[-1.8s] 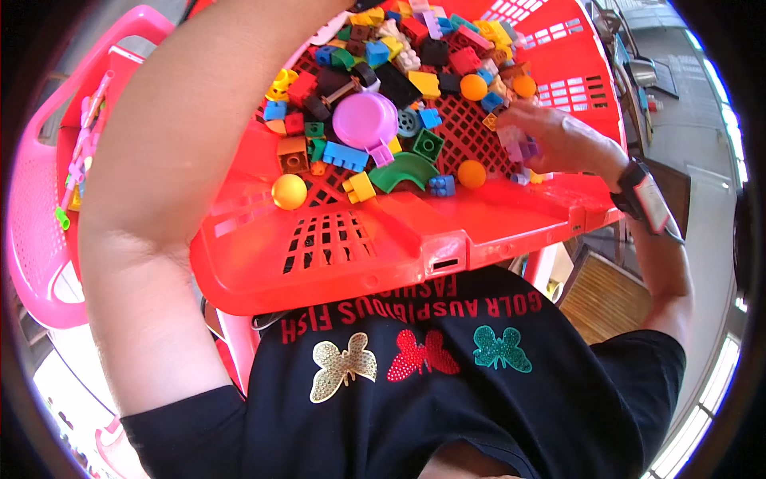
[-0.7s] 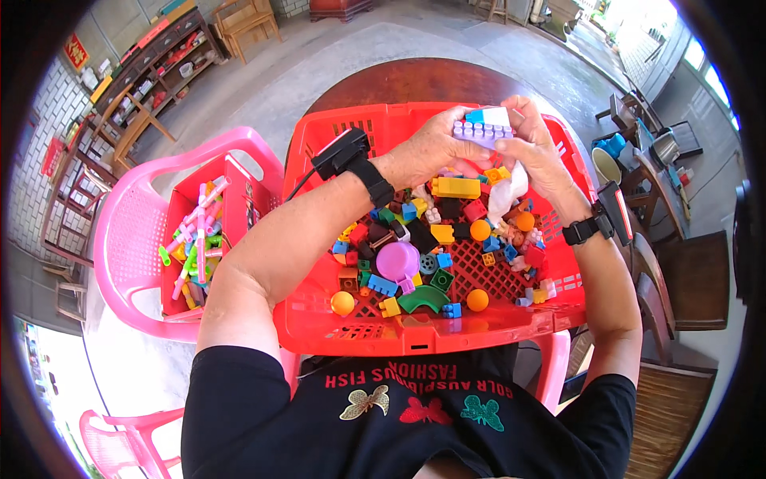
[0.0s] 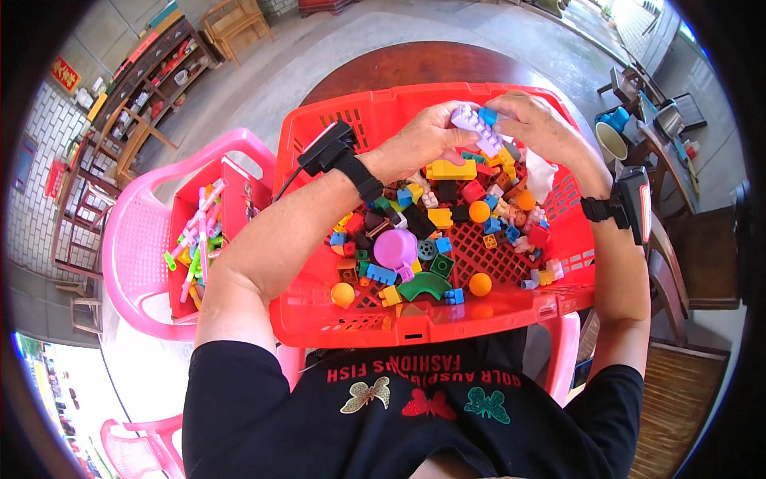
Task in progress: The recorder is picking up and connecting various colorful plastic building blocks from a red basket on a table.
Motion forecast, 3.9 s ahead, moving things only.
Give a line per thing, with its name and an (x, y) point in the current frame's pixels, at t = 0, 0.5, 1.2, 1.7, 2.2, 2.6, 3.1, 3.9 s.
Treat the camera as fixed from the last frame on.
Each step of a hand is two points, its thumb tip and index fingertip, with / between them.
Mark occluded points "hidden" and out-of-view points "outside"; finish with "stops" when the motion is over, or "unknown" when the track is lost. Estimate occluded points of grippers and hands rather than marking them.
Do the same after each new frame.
long lavender block with white blocks attached: (476, 129) (471, 114) (464, 120) (462, 125) (463, 111) (458, 113) (454, 113) (448, 107)
small blue block: (487, 116) (499, 84) (497, 102) (496, 111) (505, 104) (503, 105) (498, 100) (484, 112)
white wipe: (540, 176) (513, 170) (521, 178) (510, 181) (516, 180) (509, 188) (505, 180) (503, 198)
left hand: (479, 135)/(483, 117) (472, 120)/(472, 111) (470, 129)/(465, 111) (469, 132)/(460, 113) (478, 118)/(469, 82) (487, 136)/(473, 64) (471, 95)/(469, 87) (460, 71)/(465, 76)
right hand: (495, 126)/(491, 112) (494, 101)/(494, 79) (487, 118)/(484, 101) (484, 121)/(482, 109) (490, 112)/(481, 106) (482, 120)/(477, 105) (481, 103)/(475, 111) (465, 120)/(462, 122)

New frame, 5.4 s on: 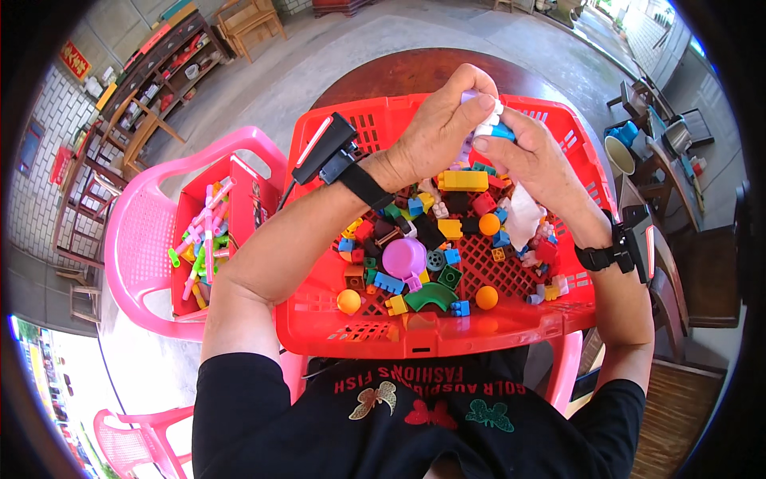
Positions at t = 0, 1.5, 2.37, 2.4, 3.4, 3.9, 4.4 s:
long lavender block with white blocks attached: (476, 120) (462, 119) (458, 109) (456, 106) (469, 105) (457, 96) (469, 106)
small blue block: (503, 133) (485, 129) (491, 125) (491, 122) (475, 140) (464, 133) (469, 148)
white wipe: (522, 217) (512, 222) (509, 221) (509, 221) (498, 233) (486, 224) (487, 242)
left hand: (489, 97)/(492, 96) (484, 86)/(483, 99) (487, 93)/(484, 94) (484, 86)/(483, 89) (494, 103)/(484, 91) (474, 83)/(473, 80) (488, 91)/(491, 92)
right hand: (479, 142)/(477, 135) (485, 127)/(489, 151) (490, 121)/(475, 139) (492, 118)/(477, 138) (458, 149)/(466, 157) (461, 139)/(471, 149) (471, 142)/(468, 161)

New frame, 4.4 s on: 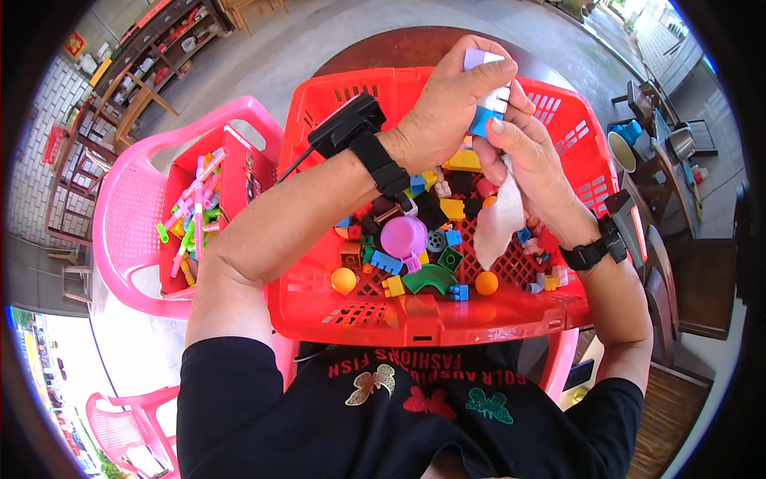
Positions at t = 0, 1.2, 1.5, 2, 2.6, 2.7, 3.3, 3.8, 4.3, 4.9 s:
long lavender block with white blocks attached: (487, 79) (449, 66) (451, 76) (466, 89) (457, 69) (459, 68) (464, 63) (470, 71) (464, 69) (465, 35)
small blue block: (485, 122) (451, 89) (448, 101) (458, 121) (459, 103) (461, 104) (468, 99) (476, 110) (452, 88) (478, 64)
small white block: hidden hidden (478, 129) (496, 85) (484, 104) (483, 105) (492, 102) (490, 111) (465, 93) (491, 66)
white wipe: (498, 223) (516, 199) (519, 194) (517, 180) (502, 189) (498, 188) (501, 193) (481, 203) (501, 197) (487, 201)
left hand: (509, 65)/(511, 67) (441, 28)/(460, 51) (450, 44)/(465, 66) (491, 85)/(485, 80) (466, 42)/(469, 52) (468, 41)/(470, 52) (464, 30)/(475, 40) (473, 39)/(477, 48) (481, 38)/(471, 38) (467, 31)/(456, 19)
right hand: (488, 116)/(482, 136) (466, 189)/(463, 178) (481, 143)/(484, 134) (507, 97)/(491, 98) (495, 97)/(488, 119) (489, 100)/(485, 124) (498, 96)/(493, 123) (500, 95)/(480, 127) (474, 121)/(469, 123) (441, 170)/(427, 158)

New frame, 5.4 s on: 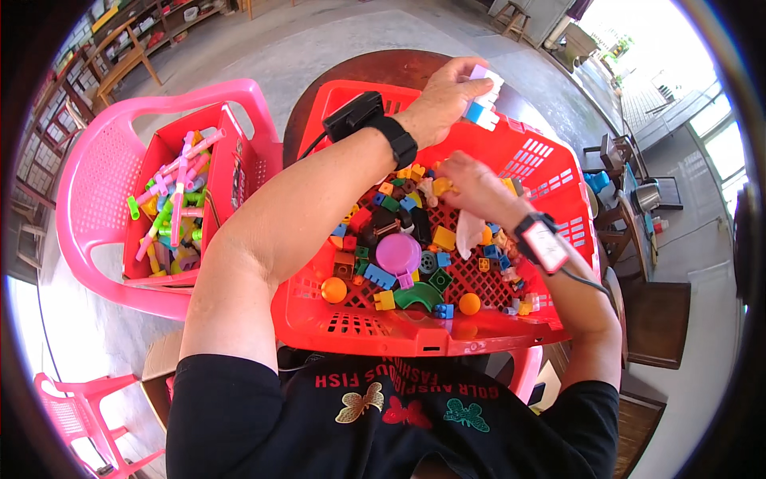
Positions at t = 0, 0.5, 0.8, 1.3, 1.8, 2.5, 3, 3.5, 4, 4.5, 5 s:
long lavender block with white blocks attached: (485, 86) (503, 109) (503, 115) (505, 112) (507, 125) (490, 76) (494, 62) (486, 85) (507, 125) (505, 133) (502, 151)
small blue block: (474, 113) (487, 135) (485, 140) (491, 143) (493, 156) (474, 100) (472, 107) (469, 115) (492, 153) (489, 163) (471, 149)
small white block: (487, 120) (499, 143) (496, 150) (500, 151) (504, 166) (482, 104) (482, 114) (483, 125) (503, 161) (500, 169) (482, 155)
small yellow block: (443, 186) (520, 136) (512, 140) (514, 137) (513, 149) (493, 95) (498, 93) (494, 112) (515, 151) (520, 150) (508, 172)
small yellow block: hidden hidden hidden hidden hidden hidden hidden (472, 166) (532, 133) (525, 142) (519, 157)
white wipe: (469, 232) (524, 211) (518, 214) (510, 209) (519, 215) (499, 224) (454, 225) (498, 217) (538, 213) (534, 213) (535, 223)
left hand: (489, 78)/(488, 69) (511, 111)/(510, 99) (513, 116)/(509, 104) (518, 117)/(510, 103) (522, 130)/(509, 118) (499, 78)/(490, 60) (505, 79)/(493, 62) (499, 97)/(495, 83) (523, 145)/(516, 120) (521, 157)/(510, 127) (504, 178)/(510, 137)
right hand: (449, 189)/(438, 168) (521, 144)/(519, 129) (512, 147)/(511, 137) (513, 143)/(508, 134) (517, 149)/(521, 144) (465, 171)/(461, 162) (420, 173)/(419, 167) (470, 179)/(473, 160) (532, 144)/(530, 133) (521, 154)/(521, 142) (517, 166)/(517, 154)

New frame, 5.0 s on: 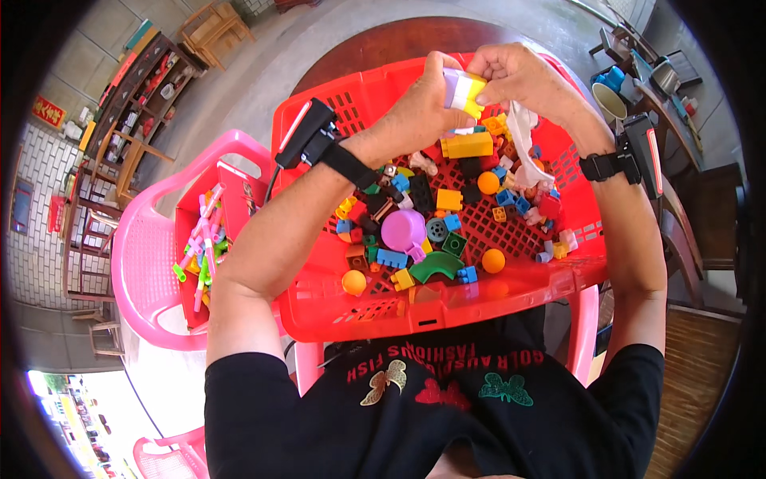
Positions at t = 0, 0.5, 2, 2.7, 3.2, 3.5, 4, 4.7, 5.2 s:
long lavender block with white blocks attached: (456, 90) (402, 83) hidden hidden hidden hidden (187, 275) stops
small blue block: (425, 105) (411, 103) hidden hidden hidden hidden (184, 286) stops
small yellow block: (473, 108) (425, 87) hidden hidden hidden hidden hidden hidden hidden
small yellow block: (476, 87) (424, 69) hidden hidden hidden hidden hidden hidden hidden
white wipe: (527, 150) (560, 87) (556, 73) (554, 73) (546, 68) (548, 67) (554, 81) (515, 126) (524, 117)
pink and white toy knife: (357, 166) (357, 166) (357, 166) (357, 166) (354, 169) (350, 171) (413, 116) (210, 155) hidden
left hand: (471, 117)/(457, 72) (411, 54)/(417, 63) (207, 225)/(187, 206) (238, 134)/(232, 113) (350, 170)/(349, 158) (350, 166)/(352, 151) (415, 114)/(422, 112) (210, 166)/(201, 147) (216, 190)/(203, 175)
right hand: (477, 98)/(472, 85) (545, 50)/(548, 37) (566, 72)/(559, 57) (559, 81)/(557, 60) (551, 77)/(548, 51) (551, 77)/(547, 51) (563, 59)/(558, 49) (511, 106)/(506, 98) (485, 151)/(469, 127)

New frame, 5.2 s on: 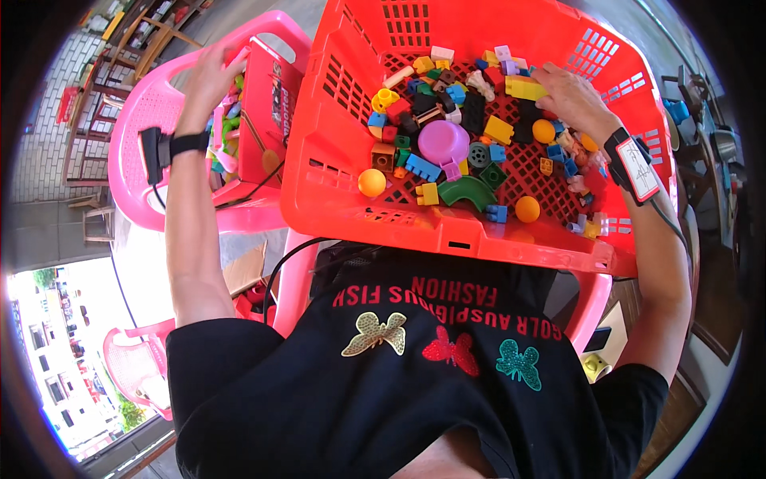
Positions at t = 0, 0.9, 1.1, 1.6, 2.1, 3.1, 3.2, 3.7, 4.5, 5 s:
long yellow block: (527, 89) (602, 35) (607, 34) (568, 90) (537, 100) stops
white wipe: (595, 87) (619, 80) (620, 76) hidden hidden (572, 64) (569, 61) (567, 76) (564, 59) (598, 70)
short lavender block: (512, 63) hidden hidden (482, 27) (504, 25) (516, 4) (522, 6) (544, 19) outside (590, 19)
small blue block: hidden hidden hidden (518, 76) (518, 76) (569, 7) (570, 0) (566, 25) outside outside
left hand: (242, 62)/(232, 47) (494, 79)/(514, 68) (492, 83)/(508, 71) (484, 45)/(483, 31) (488, 31)/(491, 18) (528, 18)/(521, 4) (533, 21)/(526, 7) (566, 44)/(560, 32) outside outside/(596, 16)
right hand: (545, 101)/(535, 72) (607, 53)/(613, 33) (607, 50)/(611, 30) (579, 102)/(566, 74) (541, 89)/(541, 81) (574, 19)/(568, 8) (582, 8)/outside (576, 32)/(578, 23) (588, 5)/outside (587, 26)/outside

